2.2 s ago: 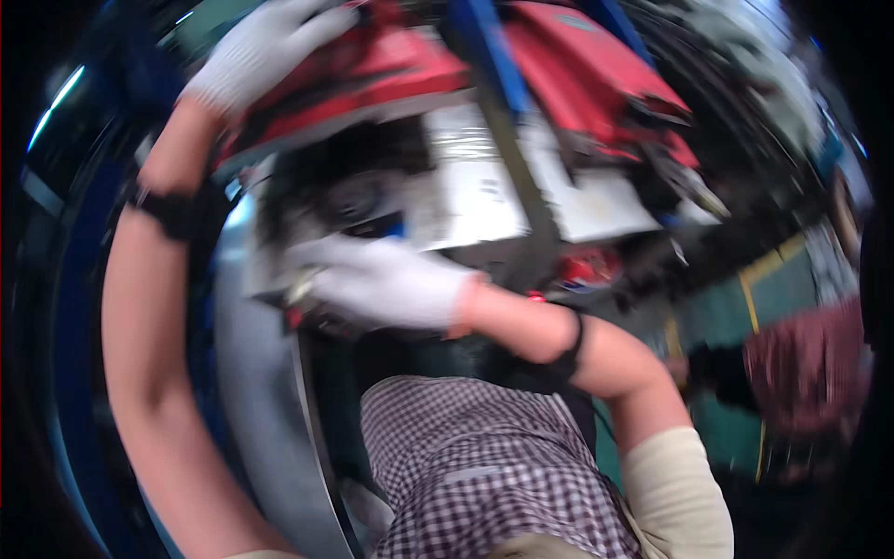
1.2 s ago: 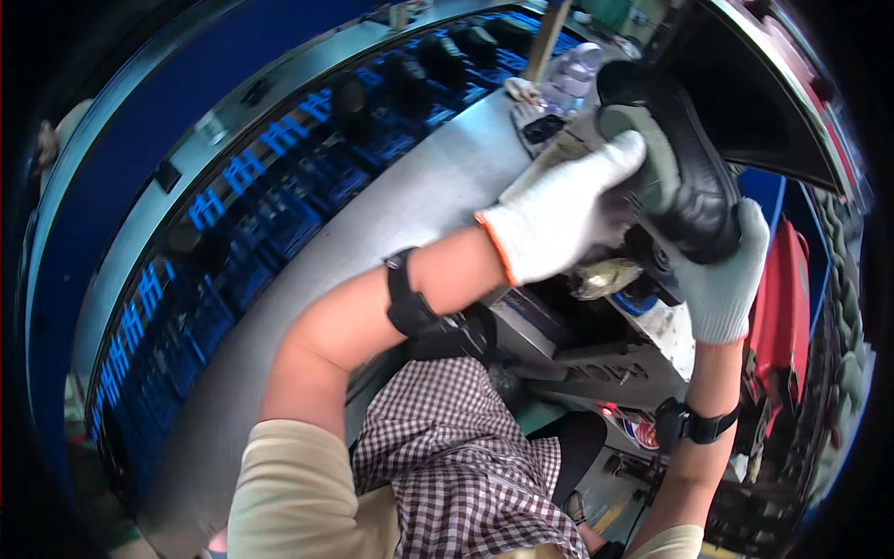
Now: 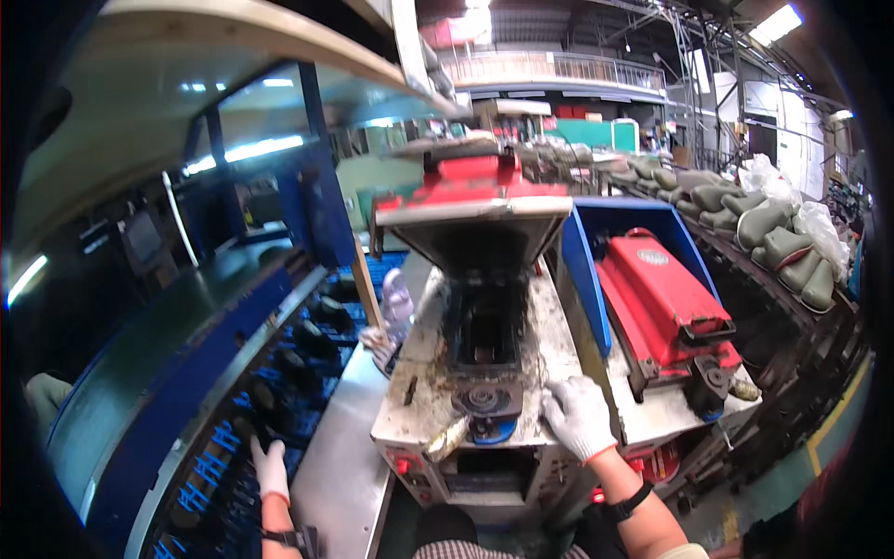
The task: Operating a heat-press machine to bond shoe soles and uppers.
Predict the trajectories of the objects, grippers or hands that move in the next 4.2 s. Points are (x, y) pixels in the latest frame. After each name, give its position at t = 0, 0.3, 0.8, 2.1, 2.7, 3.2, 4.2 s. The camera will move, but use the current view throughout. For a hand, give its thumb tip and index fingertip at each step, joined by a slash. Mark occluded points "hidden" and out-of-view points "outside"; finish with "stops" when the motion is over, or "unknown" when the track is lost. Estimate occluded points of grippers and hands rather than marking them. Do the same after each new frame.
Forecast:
red press lid with black handle: (475, 212) (475, 212) (475, 212) (475, 212) (475, 212) (476, 225) (487, 314)
black shoe on green last: hidden hidden hidden (196, 529) (395, 393) (474, 308) hidden
left hand: (276, 444)/(254, 433) (266, 486)/(244, 477) (261, 530)/(239, 531) (191, 528)/(190, 514) (331, 394)/(340, 366) (432, 192)/(407, 144) (509, 344)/(490, 349)
right hand: (549, 399)/(552, 388) (550, 403)/(551, 391) (554, 402)/(556, 390) (559, 384)/(560, 368) (420, 397)/(405, 353) (458, 338)/(476, 311) (449, 442)/(413, 435)

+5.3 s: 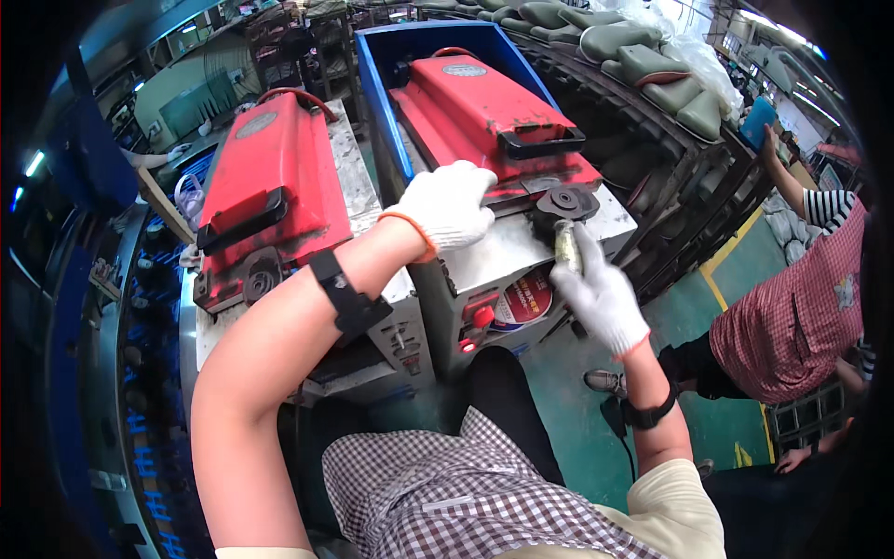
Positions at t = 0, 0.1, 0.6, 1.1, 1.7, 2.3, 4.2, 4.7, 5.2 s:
red press lid with black handle: (489, 119) (503, 116) (556, 24) (491, 34) stops
black shoe on green last: hidden hidden (492, 131) (493, 158) (167, 423) (150, 444) hidden hidden hidden
black shoe on green last: hidden hidden hidden hidden hidden hidden (199, 530) (166, 444) (487, 148)
left hand: (485, 210)/(487, 180) (489, 208)/(505, 171) (496, 10)/outside (427, 108)/(426, 95) (166, 439)/(168, 423) (149, 435)/(146, 450) (181, 526)/(186, 521) (176, 505)/(165, 428) (330, 119)/(291, 63)
right hand: (579, 249)/(587, 222) (589, 252)/(590, 220) (491, 157)/(503, 115) (535, 128)/(503, 137) (310, 314)/(282, 274) (320, 287)/(296, 270) (321, 287)/(306, 260) (284, 425)/(252, 350) (537, 142)/(489, 133)

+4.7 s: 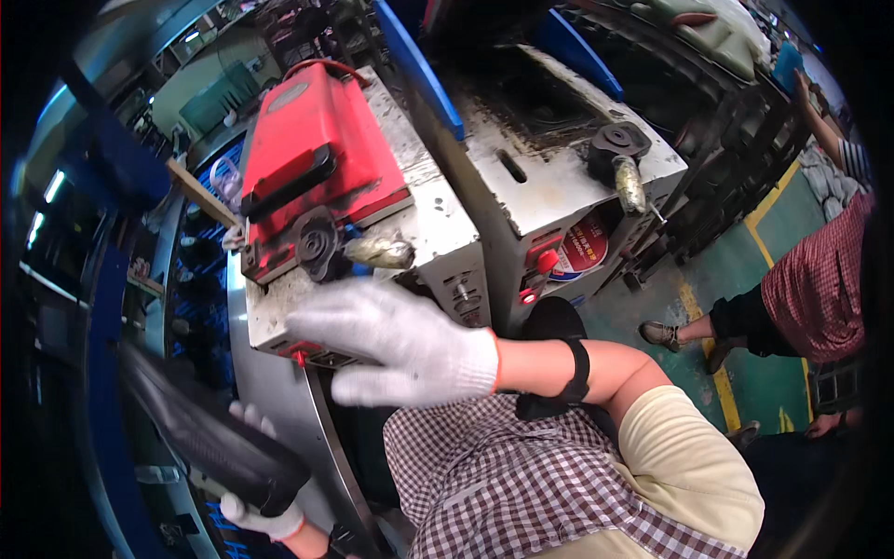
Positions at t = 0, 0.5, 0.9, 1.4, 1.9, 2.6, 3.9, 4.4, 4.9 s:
red press lid with black handle: (482, 17) (482, 17) outside outside (565, 61) (499, 54) (513, 65) stops
locking lever with tape-wrapped handle: (629, 184) (629, 184) (629, 184) (629, 184) (615, 170) hidden (670, 155) stops
black shoe on green last: (217, 433) (528, 86) (519, 72) (530, 73) hidden hidden hidden hidden hidden
left hand: (229, 497)/(215, 417) (371, 55)/(313, 20) outside outside (574, 26)/(560, 21) (580, 106)/(572, 86) (334, 177)/(309, 183) (330, 168)/(305, 178) (330, 170)/(307, 175)
right hand: (344, 393)/(305, 315) (579, 75)/(527, 72) (520, 99)/(514, 75) (531, 101)/(527, 73) (598, 241)/(592, 214) (605, 79)/(600, 58) (578, 79)/(583, 86) stops

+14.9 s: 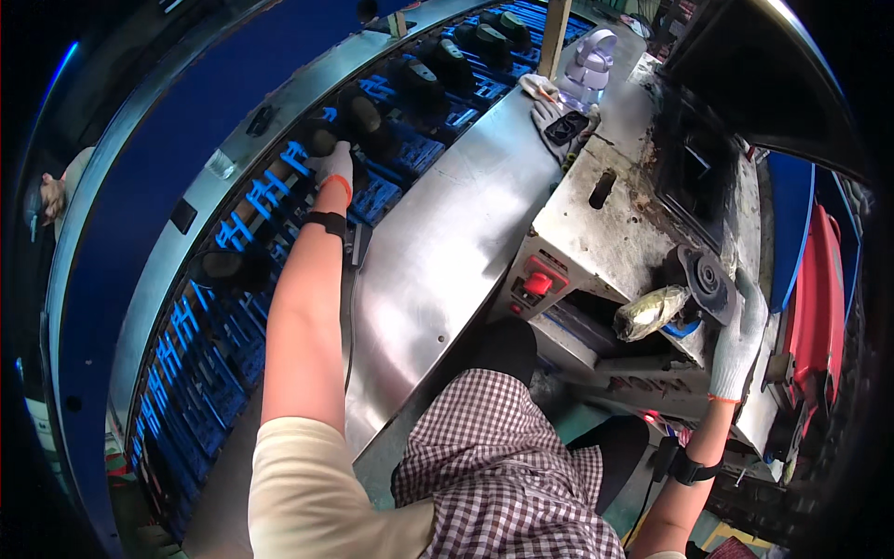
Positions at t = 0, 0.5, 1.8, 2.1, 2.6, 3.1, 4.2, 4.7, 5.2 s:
red press lid with black handle: (775, 84) (775, 84) (775, 84) (768, 85) (738, 194) (738, 187) (746, 179) stops
locking lever with tape-wrapped handle: (652, 312) (652, 312) (652, 312) (652, 312) (633, 296) (713, 338) hidden hidden hidden
black shoe on green last: hidden hidden hidden hidden hidden hidden (809, 343) (826, 397) (673, 344)
black shoe on green last: (233, 268) (242, 260) (712, 163) (737, 184) hidden hidden hidden hidden hidden
left hand: (347, 142)/(302, 164) (230, 253)/(228, 237) unknown
right hand: (736, 298)/(741, 274) (735, 299)/(749, 275) (680, 169)/(700, 149) (732, 194)/(743, 164) (629, 305)/(587, 269) (737, 372)/(722, 342) (804, 345)/(823, 330) unknown

